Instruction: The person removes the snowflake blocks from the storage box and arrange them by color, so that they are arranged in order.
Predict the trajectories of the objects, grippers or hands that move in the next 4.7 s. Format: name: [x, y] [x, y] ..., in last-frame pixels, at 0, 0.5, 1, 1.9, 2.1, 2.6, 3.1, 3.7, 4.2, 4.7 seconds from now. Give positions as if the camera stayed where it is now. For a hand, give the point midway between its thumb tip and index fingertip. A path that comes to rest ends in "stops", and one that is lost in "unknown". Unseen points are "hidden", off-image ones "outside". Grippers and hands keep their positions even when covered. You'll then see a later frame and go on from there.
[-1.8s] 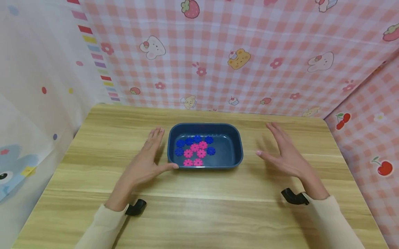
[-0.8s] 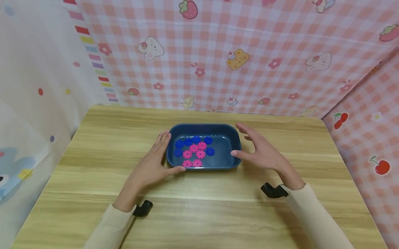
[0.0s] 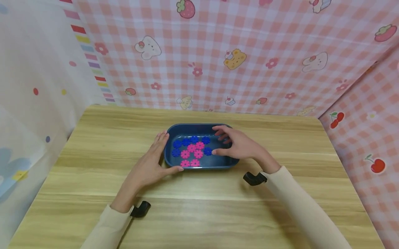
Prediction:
blue snowflake block: [208, 151] [208, 151] [208, 151] [207, 152] [206, 148] [214, 140] [222, 135] [240, 130] [254, 133] [260, 139]
right hand: [211, 139] [206, 146] [206, 149] [208, 149] [208, 147] [215, 140] [223, 134] [240, 130] [254, 132] [259, 137]

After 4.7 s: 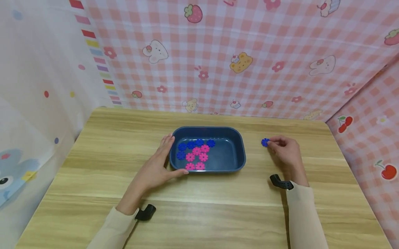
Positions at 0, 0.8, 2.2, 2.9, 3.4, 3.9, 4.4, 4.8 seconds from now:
right hand: [264, 140] [265, 140] [238, 132] [220, 136] [213, 138] [210, 141] [209, 144] [210, 146]

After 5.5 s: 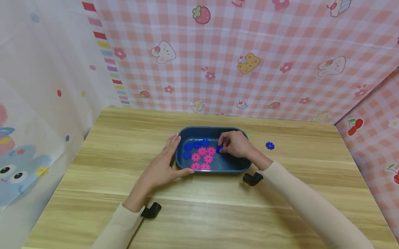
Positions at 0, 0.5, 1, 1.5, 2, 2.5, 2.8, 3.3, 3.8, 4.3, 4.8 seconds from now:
blue snowflake block: [220, 149] [221, 148] [226, 142] [237, 136] [261, 131] [276, 136] [280, 141] [281, 146] stops
right hand: [218, 147] [221, 146] [227, 140] [237, 134] [260, 131] [275, 136] [279, 140] [279, 144] [279, 146] [278, 140] [272, 134]

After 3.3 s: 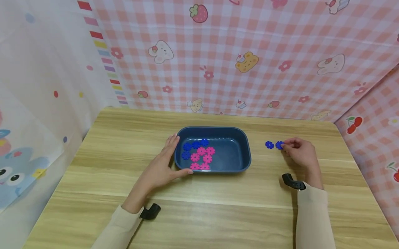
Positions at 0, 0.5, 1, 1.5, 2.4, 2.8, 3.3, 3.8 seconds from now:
right hand: [279, 143] [278, 145] [278, 139] [272, 133] [248, 130] [237, 132] [226, 133] [217, 134]

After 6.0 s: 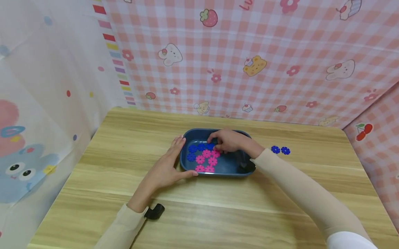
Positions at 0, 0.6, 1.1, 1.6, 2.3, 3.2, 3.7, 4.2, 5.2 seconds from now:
blue snowflake block: [210, 147] [212, 150] [216, 147] [220, 143] [233, 137] [267, 134] [283, 136] [295, 142] [297, 152]
right hand: [209, 145] [212, 149] [213, 148] [218, 144] [232, 136] [265, 133] [281, 134] [292, 141] [294, 150]

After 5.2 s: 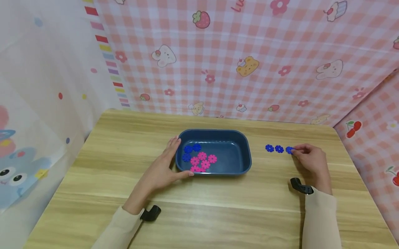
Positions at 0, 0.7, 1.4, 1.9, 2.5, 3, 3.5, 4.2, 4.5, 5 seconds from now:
right hand: [288, 149] [284, 140] [266, 133] [252, 133] [233, 135] [220, 136] [207, 138] [198, 145] stops

